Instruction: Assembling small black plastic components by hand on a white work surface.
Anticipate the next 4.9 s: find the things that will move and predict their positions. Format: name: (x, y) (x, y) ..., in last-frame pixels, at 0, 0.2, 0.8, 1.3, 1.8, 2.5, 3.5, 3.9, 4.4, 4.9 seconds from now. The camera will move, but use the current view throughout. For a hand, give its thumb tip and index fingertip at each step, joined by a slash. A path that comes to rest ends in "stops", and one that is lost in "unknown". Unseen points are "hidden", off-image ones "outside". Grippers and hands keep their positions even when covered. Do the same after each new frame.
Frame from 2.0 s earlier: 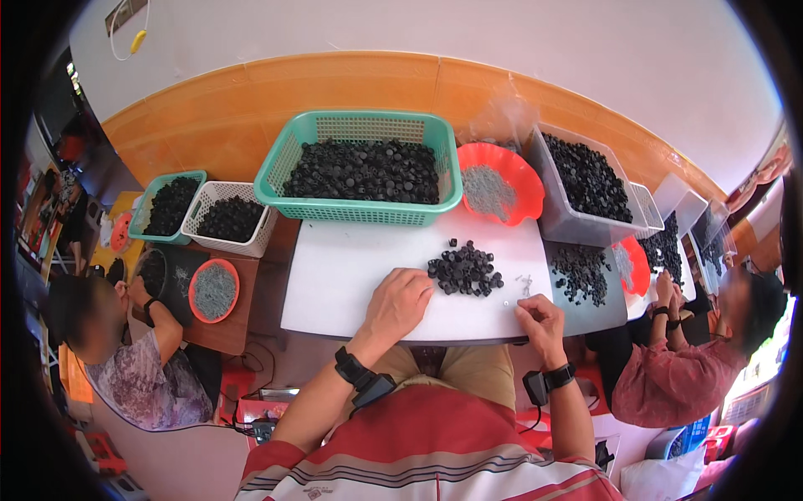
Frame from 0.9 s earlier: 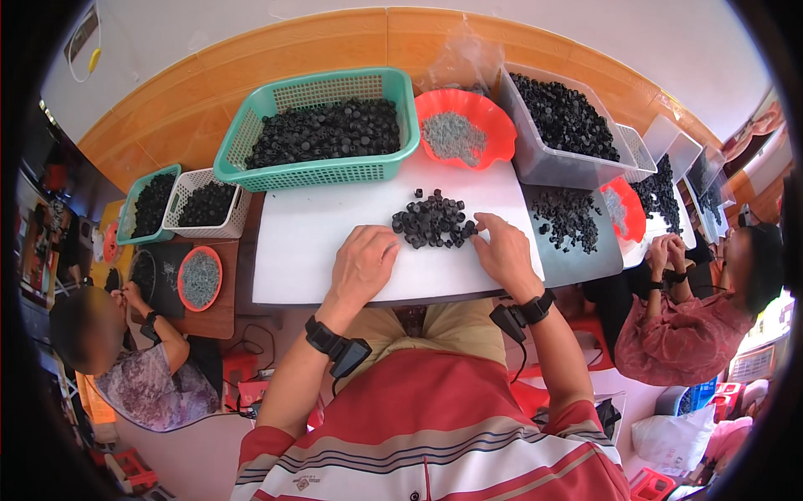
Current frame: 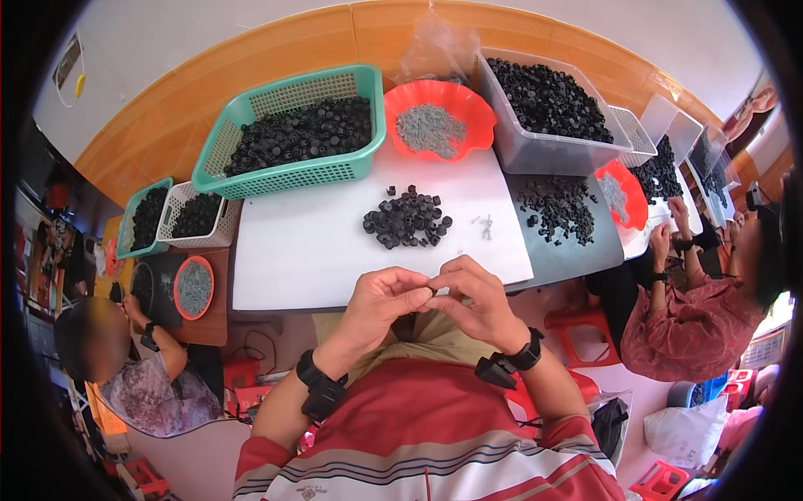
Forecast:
small black plastic spool: (432, 291) (431, 286) (438, 285) (438, 282) (435, 281) (442, 284) (449, 292) (451, 286) stops
thin metal pin: hidden hidden hidden hidden (478, 224) (449, 283) hidden hidden hidden hidden
left hand: (422, 291)/(427, 281) (424, 287)/(428, 280) (435, 293)/(438, 282) (435, 291)/(438, 279) (435, 289)/(436, 275) (443, 293)/(433, 265) (449, 300)/(446, 277) (438, 284)/(440, 272) stops
right hand: (436, 299)/(435, 280) (472, 249)/(468, 238) (488, 226)/(470, 218) (482, 223)/(476, 219) (483, 231)/(480, 223) (454, 288)/(451, 284) (455, 302)/(448, 279) (450, 296)/(445, 272) (447, 294)/(449, 277) (454, 292)/(455, 276)

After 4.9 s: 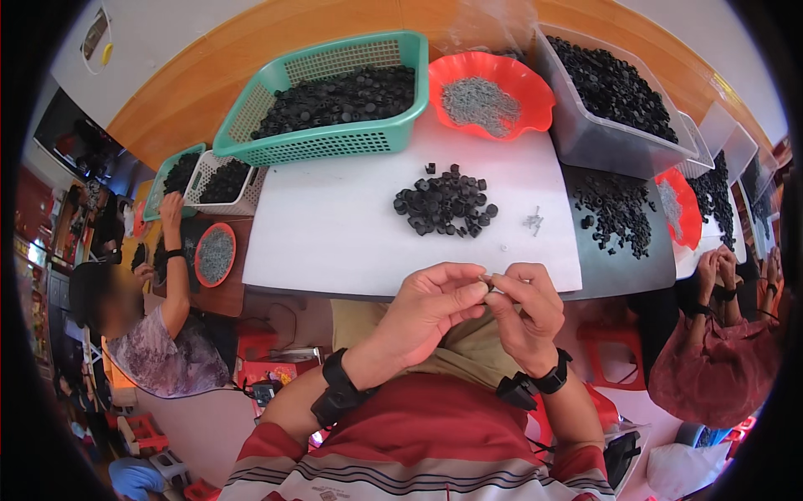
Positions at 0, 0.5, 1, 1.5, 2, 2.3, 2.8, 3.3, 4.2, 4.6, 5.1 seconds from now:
small black plastic spool: (489, 287) (489, 281) (488, 280) (517, 271) (521, 275) (526, 274) (526, 273) (520, 273) (486, 272) (482, 269) (477, 269)
thin metal pin: hidden hidden hidden (510, 267) (514, 270) (519, 269) (519, 268) (514, 268) (479, 271) (476, 267) hidden
round black plastic cap: hidden hidden hidden hidden hidden hidden hidden (463, 245) (465, 262) stops
left hand: (473, 285)/(480, 270) (474, 285)/(480, 267) (473, 279)/(480, 265) (472, 250)/(478, 232) (459, 244)/(478, 228) (465, 248)/(475, 231) (467, 259)/(475, 242) (463, 257)/(469, 235) (447, 255)/(468, 249) (446, 252)/(462, 251) (453, 256)/(470, 256)
right hand: (488, 294)/(492, 276) (484, 285)/(490, 266) (482, 285)/(491, 266) (510, 277)/(520, 259) (514, 280)/(525, 263) (519, 279)/(528, 262) (520, 278)/(528, 262) (515, 278)/(523, 262) (484, 278)/(491, 260) (480, 277)/(489, 256) (477, 278)/(485, 259)

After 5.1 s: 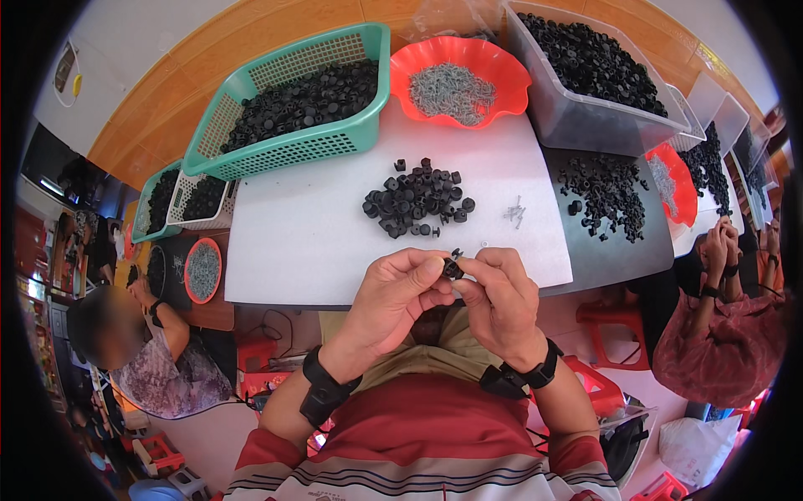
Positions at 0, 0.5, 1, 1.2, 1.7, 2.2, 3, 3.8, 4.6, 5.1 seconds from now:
small black plastic spool: (457, 272) (459, 275) (461, 275) (461, 275) (460, 274) (464, 276) (462, 277) (439, 275) hidden hidden
left hand: (429, 259)/(448, 258) (435, 265)/(448, 263) (439, 267)/(451, 265) (441, 268)/(454, 264) (444, 273)/(456, 266) (452, 277)/(462, 267) (448, 283)/(456, 269) (438, 288)/(437, 269) (339, 181)/(336, 168) (393, 235)/(390, 217)
right hand: (458, 280)/(463, 261) (459, 285)/(467, 267) (461, 283)/(468, 265) (462, 283)/(470, 265) (466, 284)/(470, 267) (473, 284)/(475, 270) (470, 293)/(478, 276) (488, 259)/(486, 241) (497, 270)/(496, 256) (536, 240)/(537, 229)

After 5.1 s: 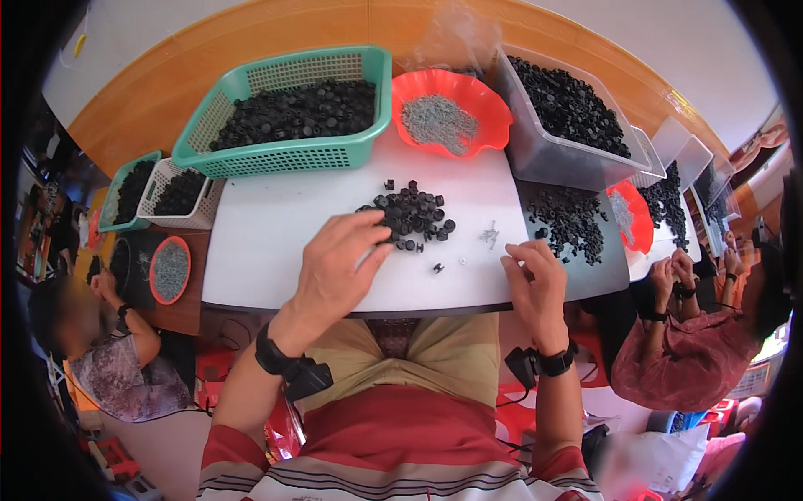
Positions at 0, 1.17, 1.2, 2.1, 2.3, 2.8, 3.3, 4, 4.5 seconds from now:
small black plastic spool: (438, 268) (438, 268) (438, 268) (446, 275) (454, 281) (453, 282) (453, 285) (451, 285) (457, 288)
left hand: (382, 248)/(382, 232) (423, 292)/(424, 278) (426, 292)/(427, 279) (445, 283)/(445, 264) (450, 290)/(449, 268) (449, 293)/(445, 275) (448, 293)/(444, 279) (448, 293)/(435, 279) (453, 293)/(444, 276)
right hand: (508, 261)/(510, 251) (497, 264)/(497, 260) (496, 266)/(496, 261) (471, 287)/(471, 280) (465, 289)/(465, 280) (465, 293)/(466, 284) (465, 294)/(464, 288) (466, 298)/(457, 280) (456, 301)/(456, 276)

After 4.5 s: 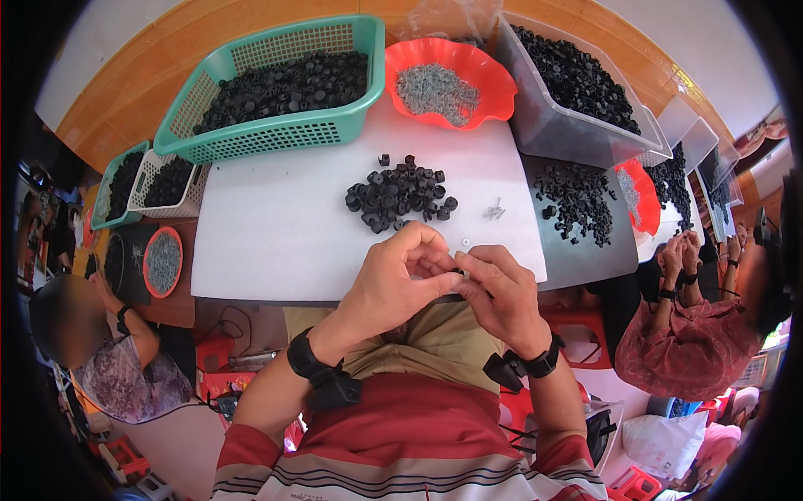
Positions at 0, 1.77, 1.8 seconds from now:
small black plastic spool: (459, 272) (485, 262) (485, 261)
left hand: (455, 276)/(444, 258) (378, 242)/(373, 228) (381, 243)/(376, 229)
right hand: (458, 285)/(457, 258) (483, 267)/(486, 256) (482, 267)/(485, 255)

